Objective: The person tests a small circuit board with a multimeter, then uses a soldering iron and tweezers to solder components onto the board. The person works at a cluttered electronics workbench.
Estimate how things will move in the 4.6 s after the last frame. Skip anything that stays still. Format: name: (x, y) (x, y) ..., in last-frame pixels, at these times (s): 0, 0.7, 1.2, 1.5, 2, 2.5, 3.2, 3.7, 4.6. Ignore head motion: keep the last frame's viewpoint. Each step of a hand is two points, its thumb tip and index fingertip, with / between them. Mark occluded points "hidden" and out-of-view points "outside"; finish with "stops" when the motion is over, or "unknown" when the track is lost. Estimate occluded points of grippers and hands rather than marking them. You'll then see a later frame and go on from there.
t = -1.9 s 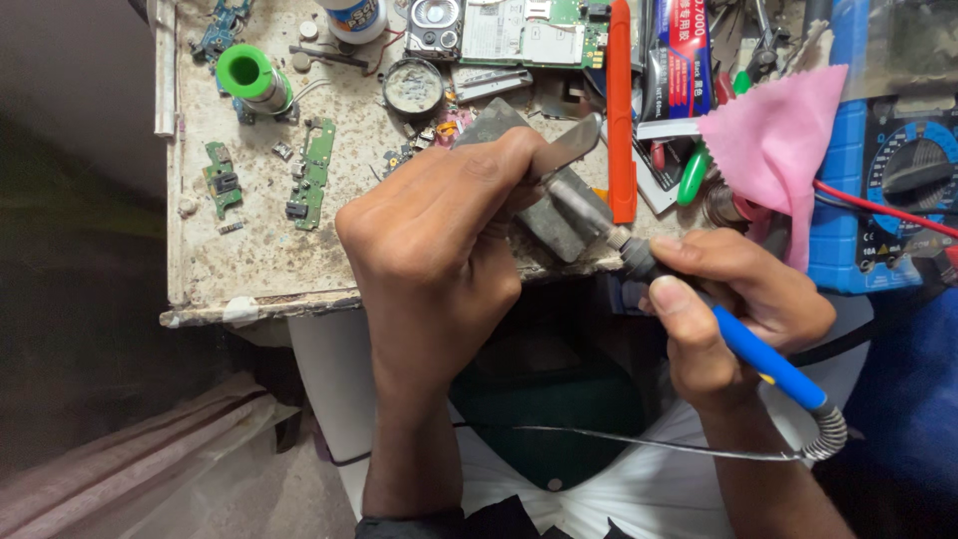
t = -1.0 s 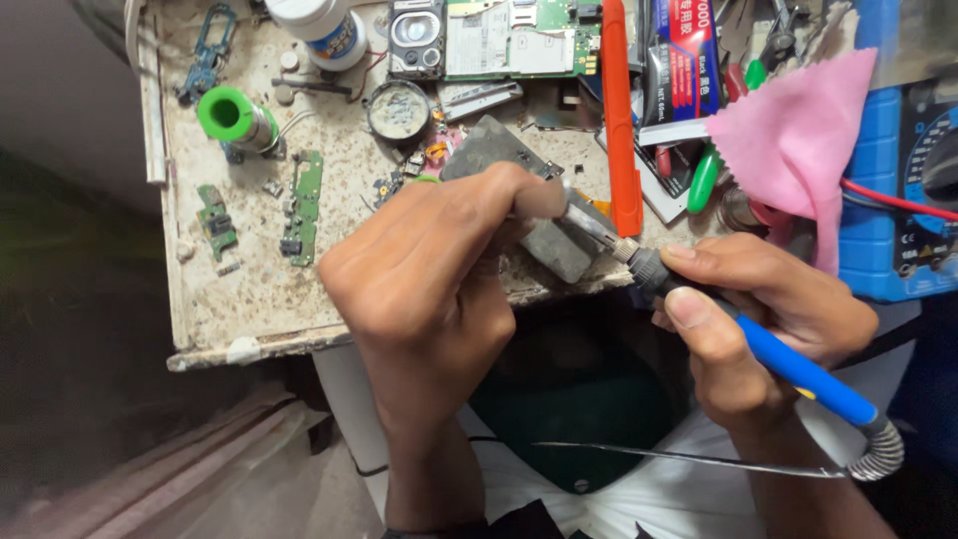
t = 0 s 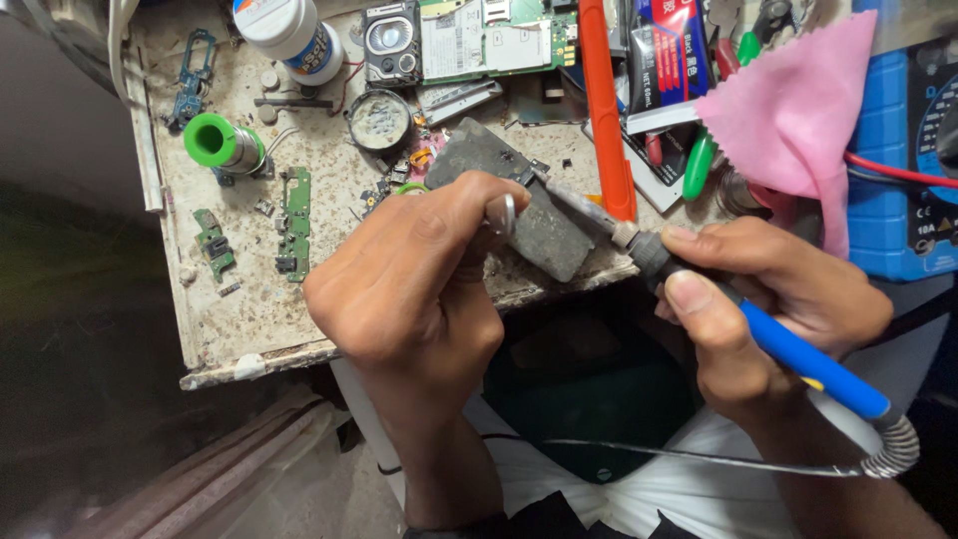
blue-handled soldering iron: (729, 304) (720, 303) (719, 305) (714, 308) (708, 318) (714, 309) (723, 307) (729, 315) (729, 338)
metal tweezers: (504, 217) (498, 210) (496, 204) (501, 205) (501, 205) (498, 200) (519, 208) (546, 258) (549, 271)
left hand: (480, 218)/(500, 191) (472, 223)/(497, 191) (475, 225)/(499, 200) (466, 233)/(497, 200) (472, 222)/(494, 201) (466, 226)/(491, 201) (471, 215)/(493, 177) (490, 227)/(510, 159) (553, 231)/(541, 202)
right hand: (688, 280)/(680, 240) (679, 285)/(676, 245) (681, 282)/(677, 243) (679, 279)/(674, 244) (675, 294)/(665, 256) (676, 292)/(671, 254) (691, 288)/(696, 259) (686, 300)/(688, 254) (755, 373)/(762, 312)

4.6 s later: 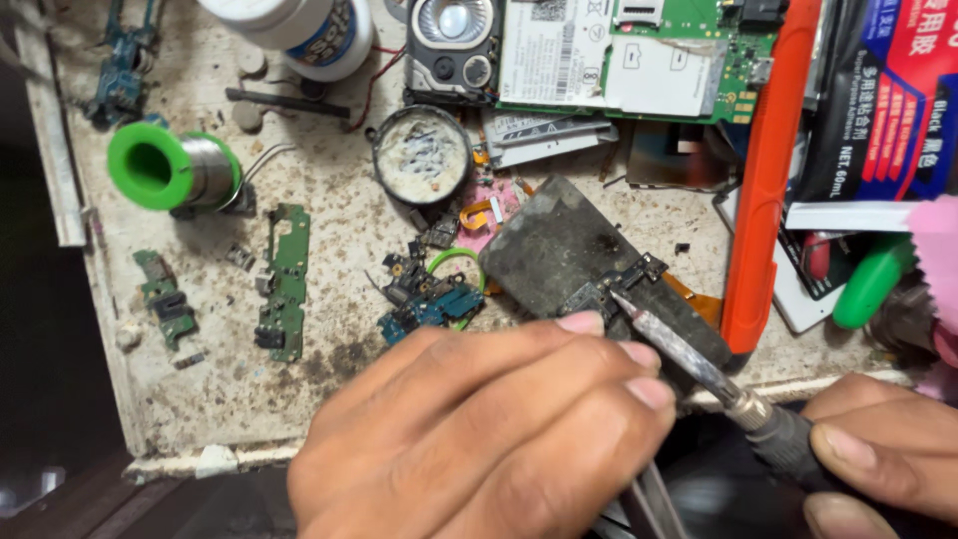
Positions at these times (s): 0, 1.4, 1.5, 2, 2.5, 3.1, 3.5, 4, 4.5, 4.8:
blue-handled soldering iron: (793, 445) (888, 525) (882, 522) outside (860, 533) (867, 525) (846, 518) (862, 516) stops
metal tweezers: (647, 494) (632, 504) (622, 536) outside (629, 537) (632, 524) (607, 507) (604, 493) stops
left hand: (647, 394)/(649, 375) (507, 499)/outside (509, 516)/outside outside (514, 519)/outside (530, 501)/outside (509, 488)/outside (524, 475)/outside (509, 474)/outside (506, 474)/outside
right hand: (812, 485)/(853, 440) (842, 493)/(841, 429) (838, 494)/(829, 428) (825, 517)/(816, 458) (818, 513)/(812, 453) (826, 510)/(810, 442) (803, 497)/(797, 436) (809, 494)/(804, 439) (812, 494)/(806, 439) (817, 495)/(810, 440)

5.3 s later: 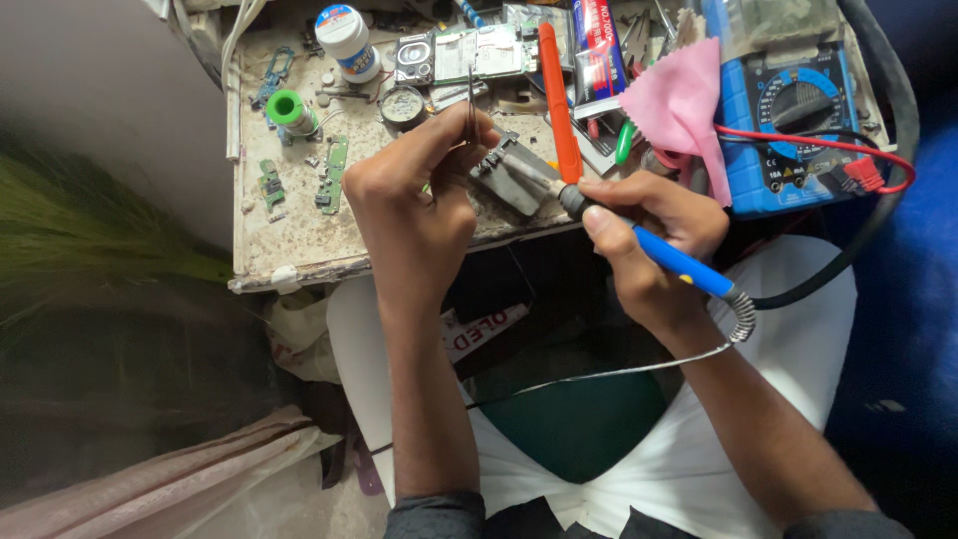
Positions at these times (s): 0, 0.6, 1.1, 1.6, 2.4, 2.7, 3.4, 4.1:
blue-handled soldering iron: (624, 226) (628, 227) (624, 225) (628, 227) (609, 224) (616, 221) (605, 211) (609, 210)
metal tweezers: (472, 109) (475, 106) (474, 103) (478, 106) (461, 140) (453, 132) (434, 111) (435, 99)
left hand: (452, 158)/(486, 112) (457, 150)/(480, 107) (453, 148)/(473, 115) (455, 155)/(479, 125) (444, 146)/(472, 146) (464, 179)/(479, 166) (427, 162)/(451, 103) (432, 151)/(464, 104)
right hand: (599, 209)/(592, 188) (600, 211)/(592, 186) (598, 208)/(592, 191) (605, 205)/(596, 193) (583, 209)/(577, 187) (592, 218)/(583, 199) (578, 191)/(571, 171) (580, 194)/(574, 169)

